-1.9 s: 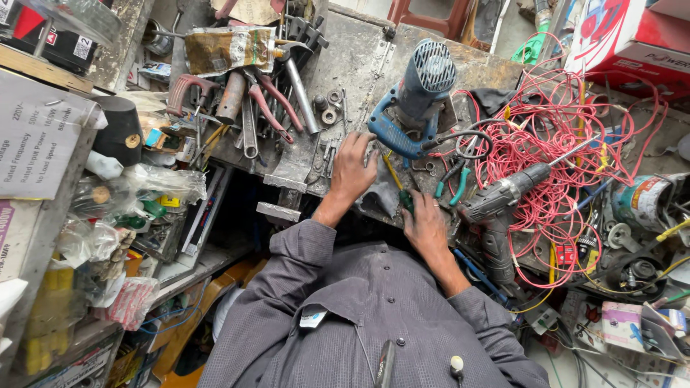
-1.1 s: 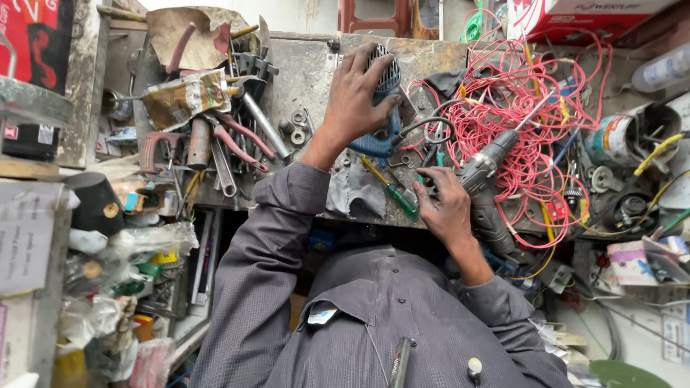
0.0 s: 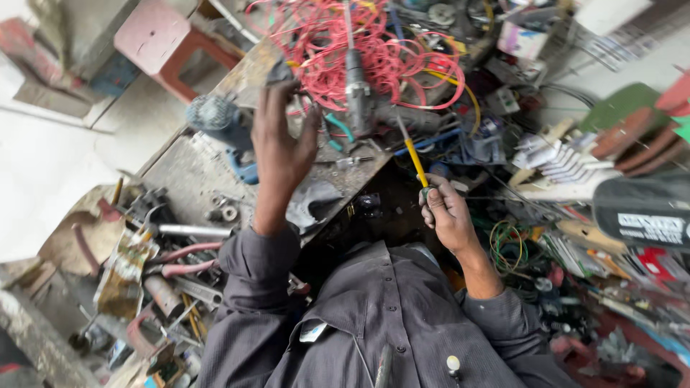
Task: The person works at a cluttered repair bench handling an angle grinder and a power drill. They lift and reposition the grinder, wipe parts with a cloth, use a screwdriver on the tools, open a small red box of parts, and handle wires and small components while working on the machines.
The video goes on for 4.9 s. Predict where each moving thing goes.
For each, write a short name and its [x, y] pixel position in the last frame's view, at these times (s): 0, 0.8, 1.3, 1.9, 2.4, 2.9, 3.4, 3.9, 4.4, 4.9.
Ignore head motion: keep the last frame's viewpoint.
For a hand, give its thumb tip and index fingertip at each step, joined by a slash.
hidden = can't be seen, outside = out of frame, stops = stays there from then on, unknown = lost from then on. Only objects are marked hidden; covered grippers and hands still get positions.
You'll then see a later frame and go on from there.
yellow screwdriver with green handle: [417, 164] [571, 259] [557, 334] [575, 378] outside outside outside outside outside outside
left hand: [318, 113]/[297, 84] [565, 264]/[564, 269] [559, 342]/[554, 346] [571, 379]/[568, 385] outside outside outside outside outside outside/[533, 386]
right hand: [429, 189]/[418, 179] [536, 282]/[527, 259] [504, 313]/[517, 310] [517, 346]/[535, 356] outside outside outside outside outside outside

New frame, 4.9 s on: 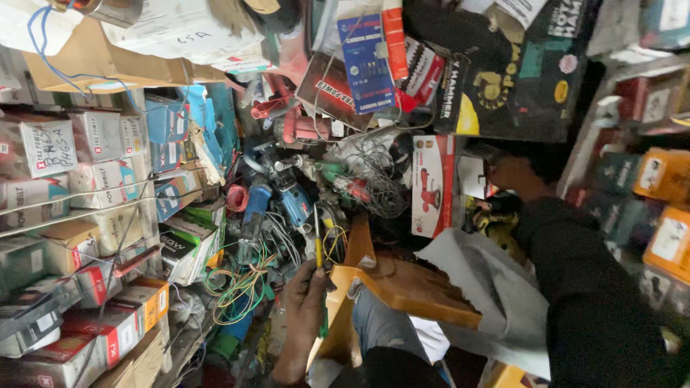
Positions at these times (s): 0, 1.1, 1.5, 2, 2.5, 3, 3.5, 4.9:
yellow screwdriver with green handle: [319, 261] [324, 191] [316, 187] [314, 208] [201, 241] hidden hidden hidden
small red Xtra-Power box: [474, 176] [467, 178] [473, 180] [476, 165] [281, 307] [210, 334] outside [233, 350]
left hand: [322, 271]/[329, 266] [326, 206]/[329, 195] [321, 201]/[323, 192] [319, 228]/[324, 220] [256, 271]/[230, 231] [176, 291]/[202, 249] [187, 312]/[210, 259] [195, 333]/[212, 255]
right hand: [473, 162]/[489, 162] [456, 175]/[476, 139] [465, 186]/[481, 159] [485, 171]/[489, 120] [305, 251]/[252, 178] [160, 319]/[114, 294] outside [254, 349]/[244, 336]

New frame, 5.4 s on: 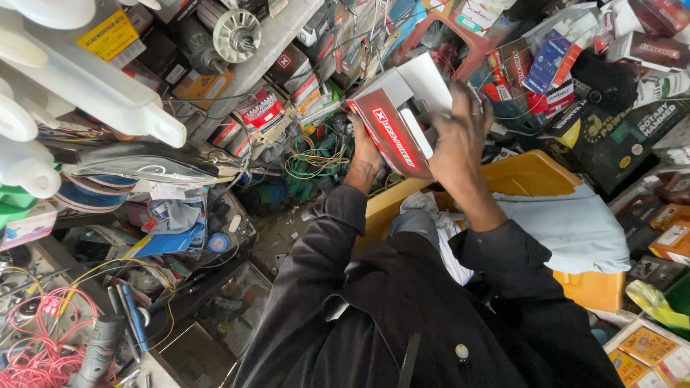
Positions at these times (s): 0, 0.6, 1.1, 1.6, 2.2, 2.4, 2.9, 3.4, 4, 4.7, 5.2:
yellow screwdriver with green handle: hidden hidden hidden hidden [441, 133] [394, 154] [395, 150] [304, 177] [115, 360] outside outside
small red Xtra-Power box: [401, 121] [390, 123] [390, 138] [408, 151] [681, 121] [649, 155] [622, 142] hidden hidden hidden hidden
clear plastic parts packet with red label: [438, 133] [488, 115] [430, 195] [447, 224] [627, 185] [660, 187] [533, 213] [385, 243] [200, 280] [146, 342] outside
left hand: [346, 105]/[379, 88] [334, 107]/[369, 87] [345, 117]/[378, 102] [371, 118]/[410, 117] [429, 140]/[433, 144] [387, 158]/[387, 159] [390, 167]/[390, 162] [327, 201]/[335, 192] [189, 302]/[185, 294] [142, 354]/[147, 340] outside
right hand: [413, 132]/[431, 118] [507, 110]/[512, 103] [425, 149]/[421, 141] [431, 187]/[432, 168] [685, 145]/[648, 145] [658, 142]/[624, 155] [620, 131]/[593, 142] unknown

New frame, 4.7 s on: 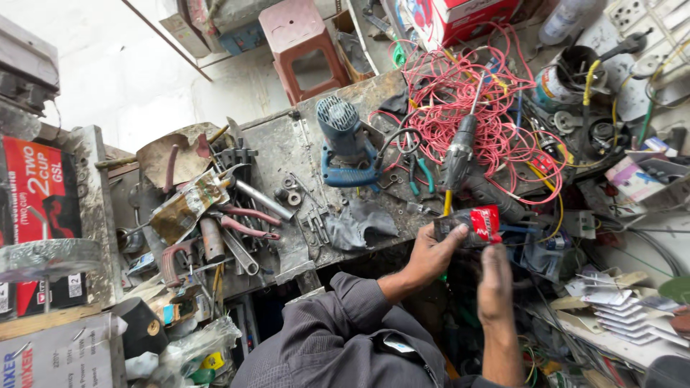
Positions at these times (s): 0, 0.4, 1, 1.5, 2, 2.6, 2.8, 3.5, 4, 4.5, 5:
yellow screwdriver with green handle: [447, 203] [442, 194] [509, 145] [487, 154] stops
clear plastic parts packet with red label: [469, 227] [443, 196] [369, 181] [406, 185] [412, 231] [391, 246] [387, 241] [396, 214] [363, 224] [348, 244] [359, 237]
torn red label strip: hidden hidden hidden hidden hidden hidden hidden hidden [441, 151] [386, 192] [379, 191]
left hand: [465, 228]/[472, 232] [433, 200]/[429, 187] [369, 178]/[371, 175] [400, 185]/[400, 180] [415, 225]/[406, 215] [398, 229]/[399, 227] [391, 221]/[394, 220] [407, 212]/[404, 203] [369, 221]/[367, 214] [367, 244]/[358, 230] [375, 237]/[369, 225]
right hand: [496, 248]/[479, 236] [450, 226]/[448, 214] [513, 171]/[523, 152] [500, 173]/[514, 152] [428, 209]/[425, 205] [402, 225]/[401, 222] [397, 219]/[399, 215] [403, 193]/[405, 190] [429, 134]/[430, 132] [390, 201]/[386, 188] [385, 227]/[379, 221]

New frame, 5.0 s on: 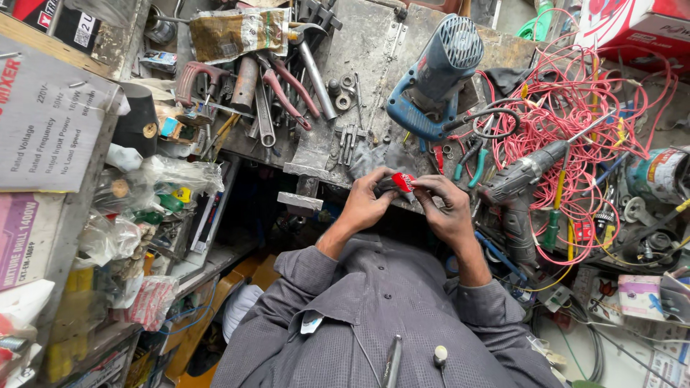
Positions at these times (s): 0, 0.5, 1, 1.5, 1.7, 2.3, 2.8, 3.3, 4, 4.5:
clear plastic parts packet with red label: [397, 185] [410, 181] [405, 183] [407, 165] [405, 165] [413, 167] [399, 155] stops
small carbon brush with spring: hidden hidden hidden hidden hidden [464, 164] [447, 170] [440, 169] [434, 147] [452, 102]
left hand: [398, 193]/[400, 179] [401, 179]/[403, 165] [400, 179]/[401, 162] [409, 177]/[413, 153] [412, 180]/[419, 150] [398, 173]/[403, 153] [438, 172]/[440, 154] [431, 165]/[435, 163] [428, 147]/[432, 144] [442, 101]/[450, 69]
right hand: [416, 191]/[415, 182] [423, 180]/[421, 178] [414, 175]/[412, 170] [422, 171]/[420, 167] [426, 175]/[422, 172] [476, 165]/[475, 160] [462, 168]/[466, 165] [446, 172]/[448, 162] [441, 157]/[447, 149] [452, 116]/[459, 108]

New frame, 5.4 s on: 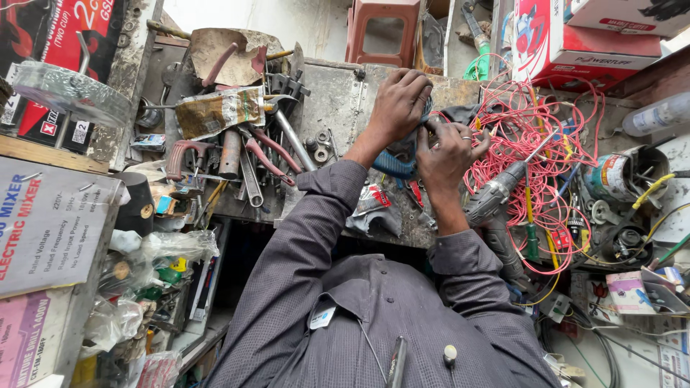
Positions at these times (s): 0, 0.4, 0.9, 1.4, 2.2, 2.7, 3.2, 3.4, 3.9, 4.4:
small black brush cap: hidden hidden hidden hidden [369, 176] [401, 173] [427, 126] stops
right hand: [420, 129]/[429, 123] [424, 141]/[426, 127] [421, 133]/[425, 126] [424, 130]/[431, 125] [364, 188]/[365, 184] [403, 178]/[402, 167] [429, 132]/[431, 121] stops

